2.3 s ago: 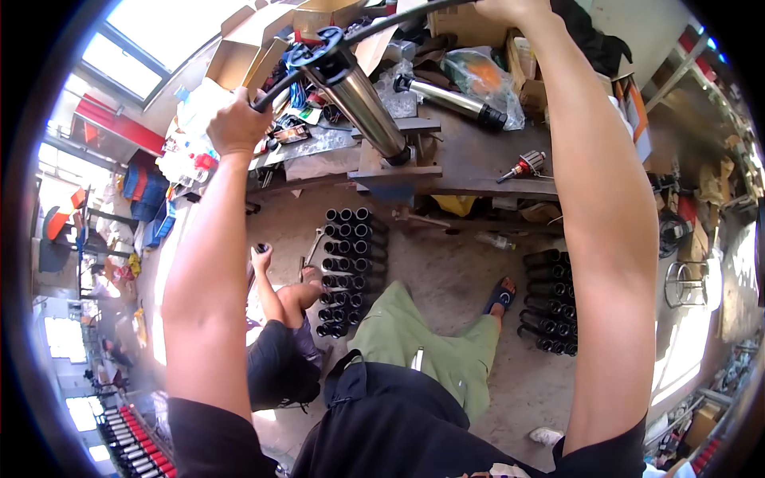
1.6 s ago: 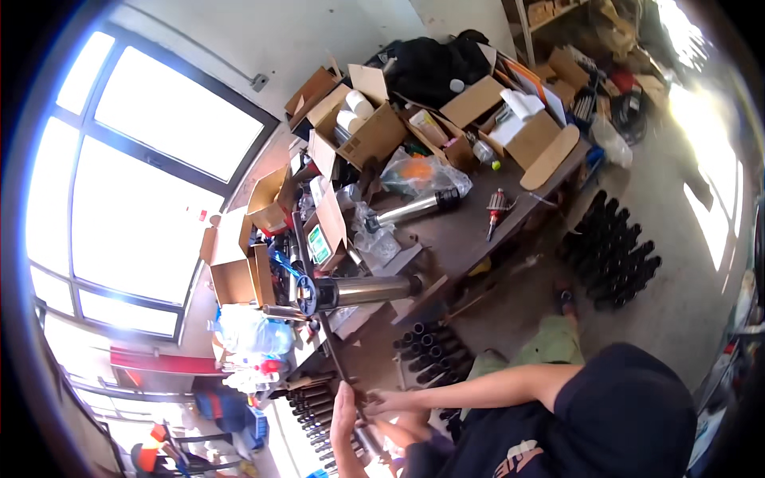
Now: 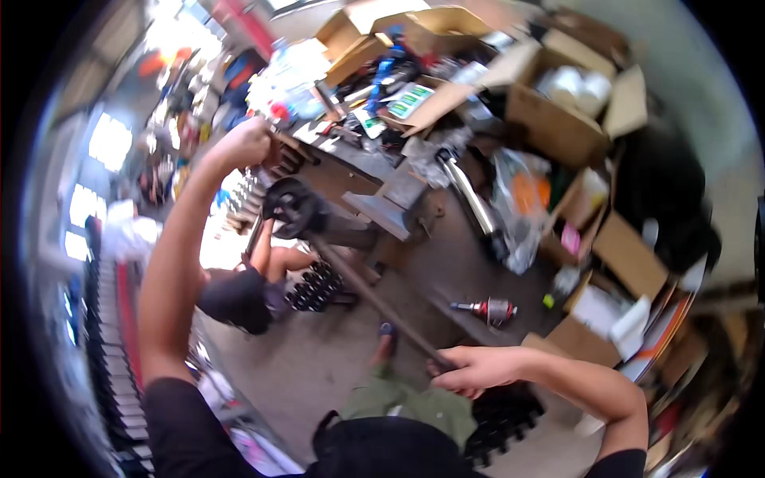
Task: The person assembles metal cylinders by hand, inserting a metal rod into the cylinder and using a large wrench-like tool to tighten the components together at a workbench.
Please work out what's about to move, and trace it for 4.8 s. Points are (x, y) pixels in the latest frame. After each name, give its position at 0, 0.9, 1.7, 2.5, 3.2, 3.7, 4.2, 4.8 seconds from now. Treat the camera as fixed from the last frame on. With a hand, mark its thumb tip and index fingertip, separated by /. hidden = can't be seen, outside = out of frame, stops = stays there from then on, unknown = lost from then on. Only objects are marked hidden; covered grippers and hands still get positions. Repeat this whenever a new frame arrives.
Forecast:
long dark metal rod: (353, 281) (370, 169) (252, 314) (510, 423) (513, 391) (462, 275) (500, 270) (432, 328)
steel cylinder with black end caps: (329, 223) (329, 223) (351, 224) (312, 235) (497, 190) (485, 186) stops
steel cylinder with black end caps: hidden hidden hidden hidden hidden (307, 309) (328, 320) (221, 283)
left hand: (263, 147)/(271, 161) (368, 297)/(371, 294) (364, 250)/(368, 201) (312, 203)/(324, 191) (489, 169)/(478, 168) (340, 318)/(338, 320) (337, 330)/(332, 333) (238, 304)/(248, 266)
right hand: (437, 389)/(438, 385) (359, 54)/(345, 49) (242, 458)/(247, 445) outside (580, 453)/(560, 455) (519, 285)/(502, 310) (511, 255)/(507, 264) (436, 402)/(436, 400)

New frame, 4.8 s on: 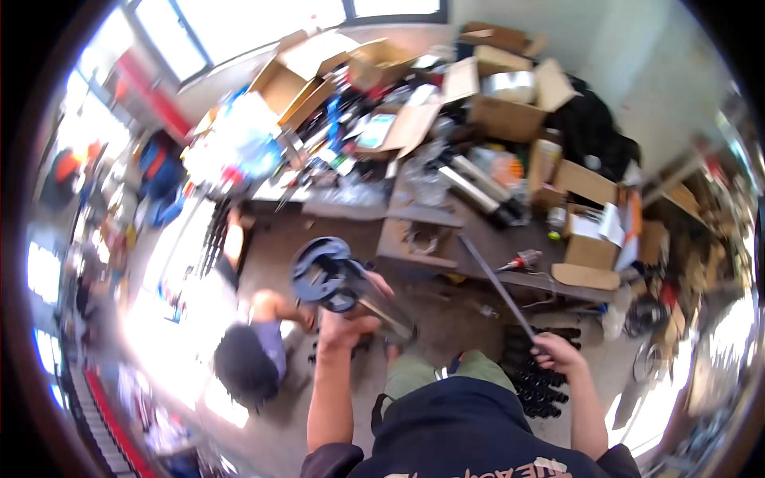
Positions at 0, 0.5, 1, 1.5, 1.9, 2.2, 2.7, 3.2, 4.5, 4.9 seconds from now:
long dark metal rod: (500, 290) (496, 319) (512, 300) (461, 245) (395, 199) (531, 145) (424, 209) (364, 207) (434, 180) (448, 207)
steel cylinder with black end caps: (365, 299) (416, 192) (431, 212) (428, 209) (422, 224) (426, 224) (404, 208) stops
left hand: (379, 323)/(373, 276) (420, 159)/(415, 151) (452, 216)/(445, 187) (464, 192)/(439, 175) (471, 211)/(449, 187) (472, 210)/(446, 190) (330, 294)/(312, 279) (321, 291)/(316, 304) (344, 146)/(330, 157) (349, 139)/(338, 121)
right hand: (537, 339)/(532, 343) (497, 387)/(499, 397) (509, 392)/(511, 399) (451, 383)/(450, 357) (316, 191)/(301, 195) (565, 174)/(567, 180) (460, 302)/(483, 329) (396, 217)/(408, 196) (540, 211)/(555, 211) (516, 264)/(515, 265)

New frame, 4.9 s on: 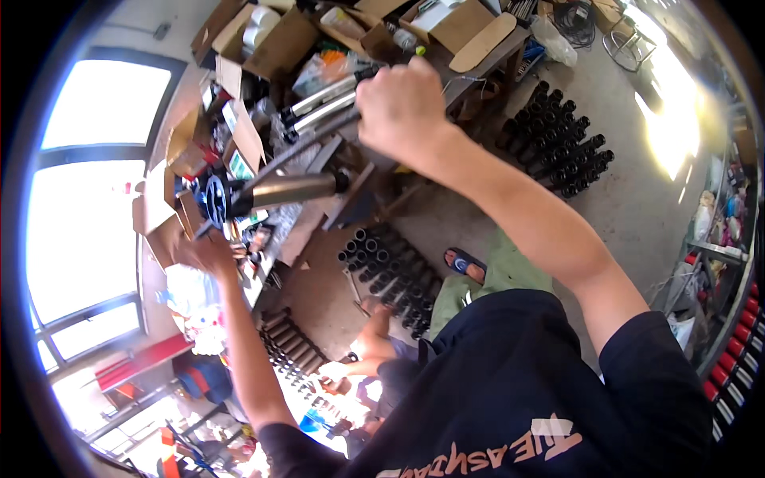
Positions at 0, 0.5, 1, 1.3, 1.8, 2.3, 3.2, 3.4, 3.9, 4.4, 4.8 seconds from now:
long dark metal rod: (287, 158) (371, 57) (457, 134) (403, 136) (397, 141) (419, 144) (431, 144) (415, 141) (424, 146) stops
steel cylinder with black end caps: (281, 191) (283, 211) (344, 244) (373, 252) (328, 227) (296, 216) (328, 205) (340, 211) (355, 209) (339, 207) (327, 216)
left hand: (202, 220)/(184, 225) (282, 231)/(259, 220) (376, 273)/(350, 280) (348, 274)/(392, 237) (294, 248)/(347, 213) (286, 268)/(342, 198) (358, 221)/(323, 203) (310, 226)/(356, 198) (326, 226)/(353, 188) (317, 228)/(356, 192) (329, 255)/(363, 206)
right hand: (374, 113)/(376, 114) (466, 2)/(477, 3) (527, 158)/(537, 162) (463, 150)/(471, 149) (456, 167)/(460, 162) (480, 172)/(485, 172) (482, 174)/(487, 175) (478, 170)/(486, 176) (485, 180)/(486, 183) (488, 181)/(491, 184) (492, 180)/(494, 182)

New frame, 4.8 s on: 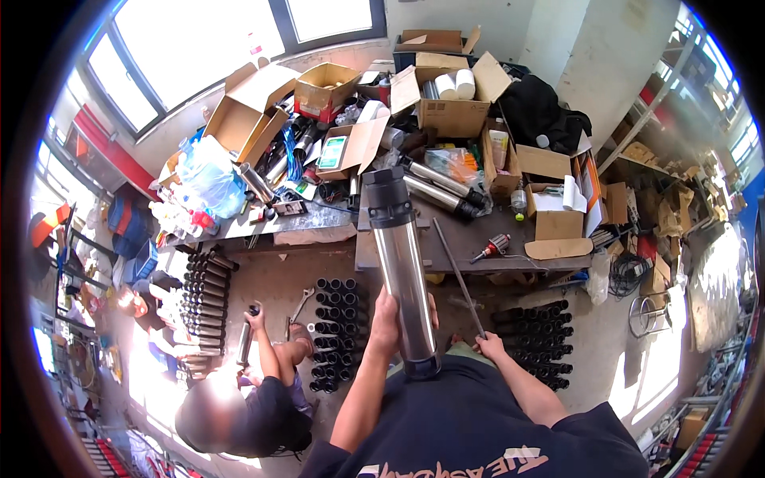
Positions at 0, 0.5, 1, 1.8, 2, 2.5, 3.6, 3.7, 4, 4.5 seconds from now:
long dark metal rod: (460, 278) (456, 275) (484, 290) (437, 230) (406, 237) (392, 259) (359, 155) (363, 152) (408, 167) (412, 166)
steel cylinder with black end caps: (403, 272) (388, 285) (377, 219) (388, 208) (372, 217) (371, 213) (378, 221) stops
left hand: (387, 298)/(423, 288) (371, 283)/(402, 286) (371, 233)/(362, 220) (407, 195)/(385, 185) (391, 200)/(376, 196) (401, 219)/(404, 174) (307, 234)/(298, 240) (301, 230)/(292, 235) (315, 176)/(298, 167) (322, 166)/(305, 160)
right hand: (477, 337)/(477, 340) (470, 323)/(470, 336) (510, 361)/(513, 375) (526, 287)/(543, 295) (504, 303)/(529, 311) (333, 363)/(335, 388) (414, 100)/(412, 97) (424, 102)/(422, 98) (495, 171)/(508, 165) (505, 178)/(510, 169)

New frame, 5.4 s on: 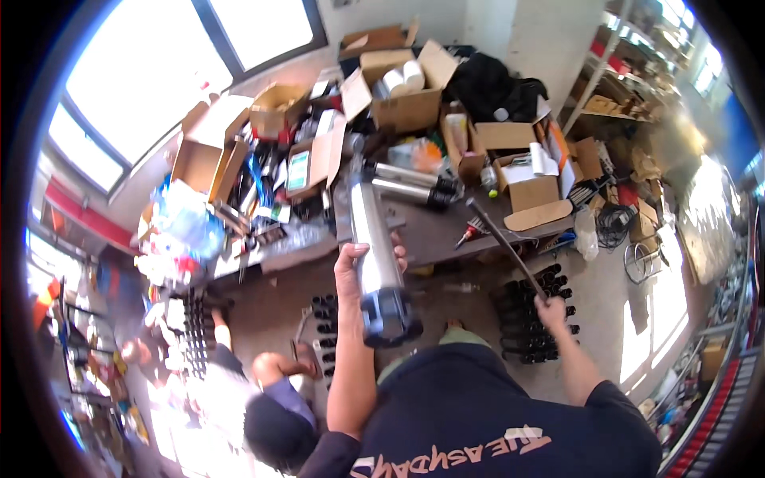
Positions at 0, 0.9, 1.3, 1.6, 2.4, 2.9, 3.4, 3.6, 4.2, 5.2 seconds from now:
long dark metal rod: (508, 251) (449, 275) (427, 249) (441, 258) (454, 243) (440, 195) (438, 205) (443, 200) (443, 215) (431, 246)
steel cylinder with black end caps: (374, 245) (394, 224) (380, 250) (379, 257) (373, 273) (356, 217) (355, 219) (358, 216) (351, 216) (353, 247)
left hand: (360, 236)/(390, 225) (359, 239)/(406, 212) (358, 229)/(394, 228) (357, 238)/(393, 239) (352, 258)/(376, 252) (344, 205)/(366, 212) (348, 202)/(369, 235) (352, 203)/(370, 237) (345, 203)/(367, 231) (336, 247)/(370, 239)
right hand: (536, 296)/(543, 304) (449, 286)/(454, 286) (456, 291)/(459, 301) (470, 301)/(473, 317) (501, 303)/(511, 315) (521, 211)/(530, 215) (549, 229)/(557, 243) (553, 229)/(563, 244) (545, 238)/(551, 249) (475, 285)/(478, 306)

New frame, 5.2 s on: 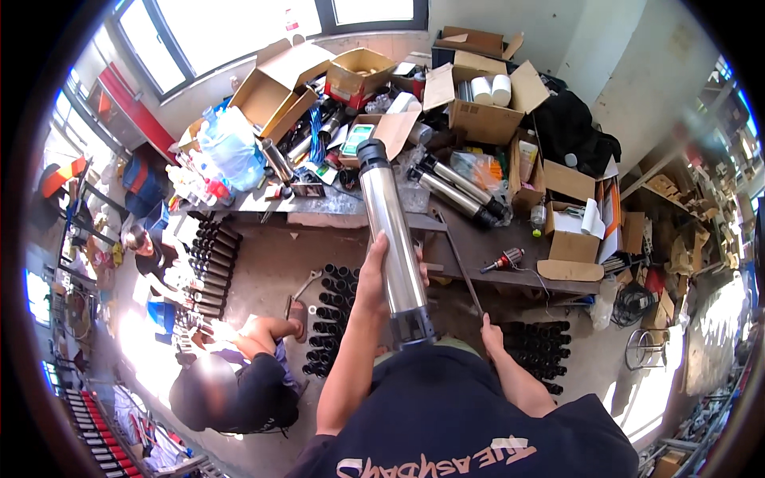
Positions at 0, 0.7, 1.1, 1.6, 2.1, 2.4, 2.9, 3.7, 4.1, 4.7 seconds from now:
long dark metal rod: (460, 263) (456, 248) (457, 250) (462, 257) (464, 266) stops
steel cylinder with black end caps: (392, 239) (403, 240) (403, 236) (407, 237) (393, 239) (385, 238) (369, 250) (485, 407) (488, 416) (491, 406)
left hand: (376, 233)/(411, 237) (400, 223)/(406, 227) (393, 232)/(400, 222) (375, 231)/(428, 245) (366, 230)/(403, 235) (362, 236)/(402, 235) (342, 246)/(376, 249) (464, 406)/(480, 385) (432, 419)/(433, 409) (361, 399)/(353, 394)
right hand: (486, 315)/(481, 335) (474, 293)/(473, 308) (473, 296)/(474, 298) (483, 312)/(488, 316) (483, 338)/(488, 342) (477, 338)/(481, 341) (470, 351)/(476, 355) (499, 412)/(526, 401) (480, 418)/(493, 423) (497, 416)/(504, 419)

